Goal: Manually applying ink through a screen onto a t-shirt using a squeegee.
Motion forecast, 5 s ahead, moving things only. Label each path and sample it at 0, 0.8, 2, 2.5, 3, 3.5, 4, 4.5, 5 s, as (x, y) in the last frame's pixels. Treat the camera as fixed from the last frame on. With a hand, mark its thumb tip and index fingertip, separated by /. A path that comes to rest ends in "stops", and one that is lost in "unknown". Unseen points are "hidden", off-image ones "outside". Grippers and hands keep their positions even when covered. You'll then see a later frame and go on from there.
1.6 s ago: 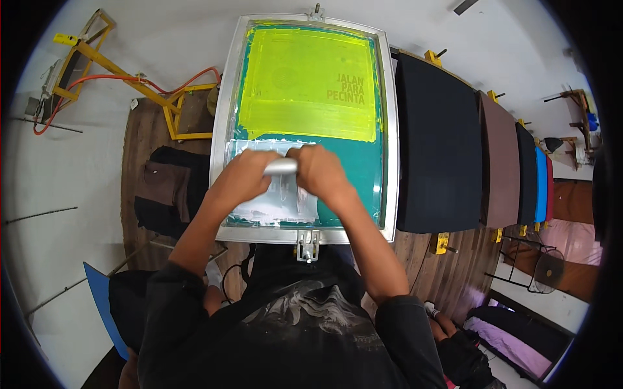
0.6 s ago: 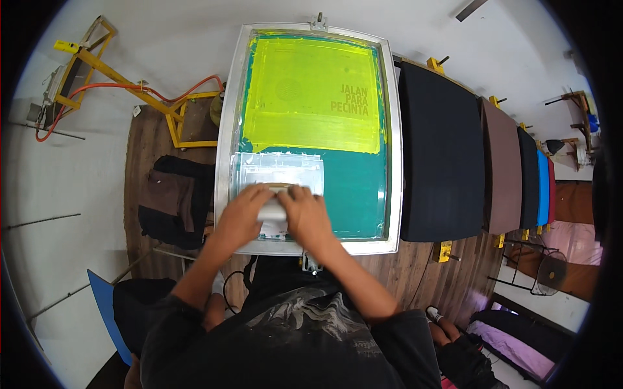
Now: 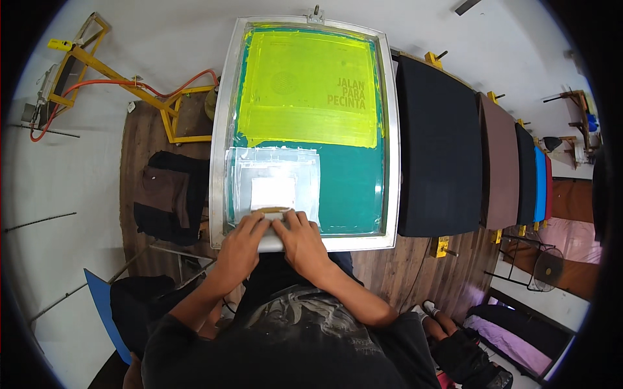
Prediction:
small squeegee with silver handle: (271, 230) (267, 233) (261, 192) (258, 210) (268, 239) (263, 202) (259, 199) (259, 239) (265, 229)
left hand: (251, 245)/(266, 223) (250, 242)/(266, 220) (244, 204)/(262, 180) (240, 221)/(258, 198) (249, 248)/(265, 227) (242, 216)/(262, 191) (241, 208)/(262, 187) (241, 247)/(260, 224) (246, 242)/(260, 216)
right hand: (289, 239)/(277, 219) (289, 242)/(276, 222) (279, 199)/(276, 186) (280, 217)/(274, 202) (287, 249)/(278, 228) (279, 212)/(273, 196) (281, 203)/(274, 191) (280, 245)/(271, 227) (280, 239)/(270, 219)

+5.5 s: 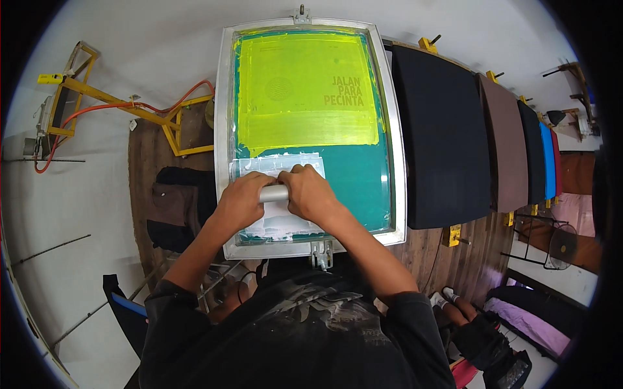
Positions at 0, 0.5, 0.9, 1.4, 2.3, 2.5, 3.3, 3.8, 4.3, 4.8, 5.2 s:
small squeegee with silver handle: (273, 193) (279, 238) (278, 230) (274, 222) (272, 222) (271, 222) (273, 234) (278, 221) (273, 203) (273, 214) (275, 223)
left hand: (258, 200)/(272, 182) (263, 248)/(276, 224) (258, 242)/(273, 221) (255, 233)/(270, 215) (253, 233)/(268, 215) (253, 233)/(268, 216) (257, 240)/(272, 223) (259, 231)/(272, 210) (257, 216)/(272, 192) (256, 227)/(272, 203) (258, 239)/(271, 213)
right hand: (293, 197)/(284, 184) (298, 245)/(288, 224) (330, 270)/(339, 264) (317, 267)/(325, 270) (315, 265)/(330, 272) (316, 265)/(329, 273) (294, 236)/(290, 226) (293, 227)/(283, 208) (290, 206)/(284, 193) (289, 216)/(284, 204) (291, 226)/(285, 212)

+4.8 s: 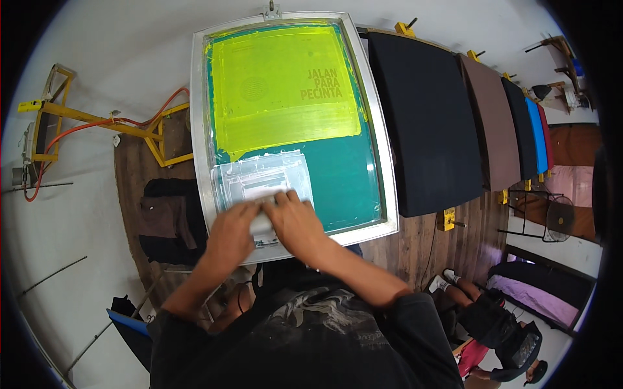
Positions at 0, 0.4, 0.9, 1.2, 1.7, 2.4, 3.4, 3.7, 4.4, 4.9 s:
small squeegee with silver handle: (260, 217) (264, 226) (267, 217) (274, 246) (263, 208) (272, 233) (269, 231) (267, 232) (259, 209) (268, 228)
left hand: (244, 232)/(258, 206) (248, 243)/(258, 216) (249, 232)/(260, 206) (257, 258)/(267, 231) (246, 217)/(256, 196) (250, 248)/(262, 228) (248, 248)/(260, 226) (247, 248)/(259, 227) (243, 222)/(256, 199) (251, 242)/(263, 215)
right hand: (277, 217)/(270, 206) (280, 227)/(272, 213) (282, 220)/(272, 205) (291, 246)/(279, 230) (282, 209)/(272, 195) (320, 264)/(335, 255) (317, 263)/(336, 263) (311, 270)/(324, 261) (281, 217)/(271, 200) (289, 230)/(279, 217)

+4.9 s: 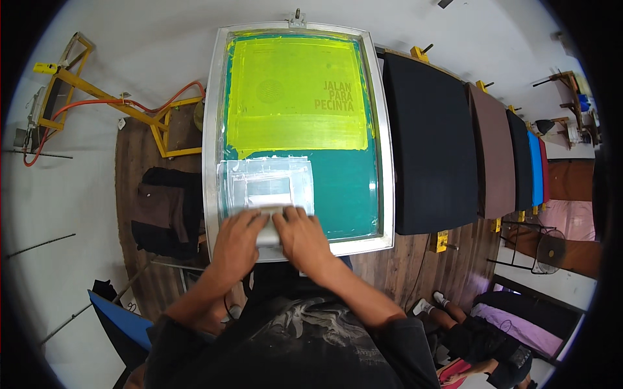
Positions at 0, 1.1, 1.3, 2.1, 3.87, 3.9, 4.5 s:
small squeegee with silver handle: (268, 230) (257, 250) (260, 225) (268, 248) (270, 241) (269, 242) (268, 224)
left hand: (249, 241)/(265, 216) (245, 262)/(257, 239) (244, 237)/(259, 215) (251, 260)/(264, 238) (250, 252)/(262, 234) (251, 252)/(262, 234) (250, 235)/(263, 215)
right hand: (288, 235)/(280, 220) (276, 249)/(268, 235) (282, 227)/(274, 215) (287, 258)/(277, 237) (294, 253)/(297, 232) (289, 243)/(289, 220) (287, 227)/(276, 215)

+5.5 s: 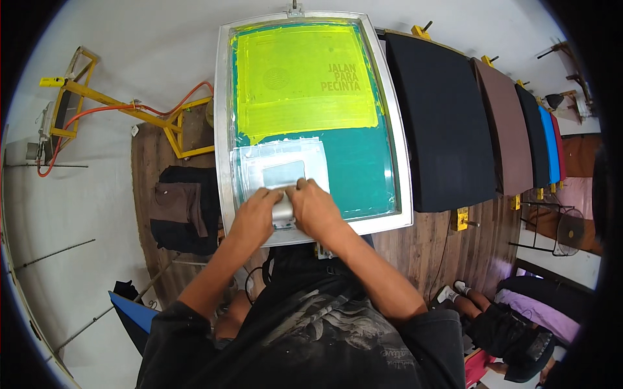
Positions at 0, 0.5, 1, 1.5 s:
small squeegee with silver handle: (282, 206) (277, 195) (279, 227) (274, 184)
left hand: (267, 213)/(279, 197) (264, 206)/(275, 192) (261, 237)/(276, 214) (258, 193)/(271, 176)
right hand: (300, 211)/(292, 195) (296, 197)/(294, 194) (299, 228)/(290, 214) (291, 188)/(283, 175)

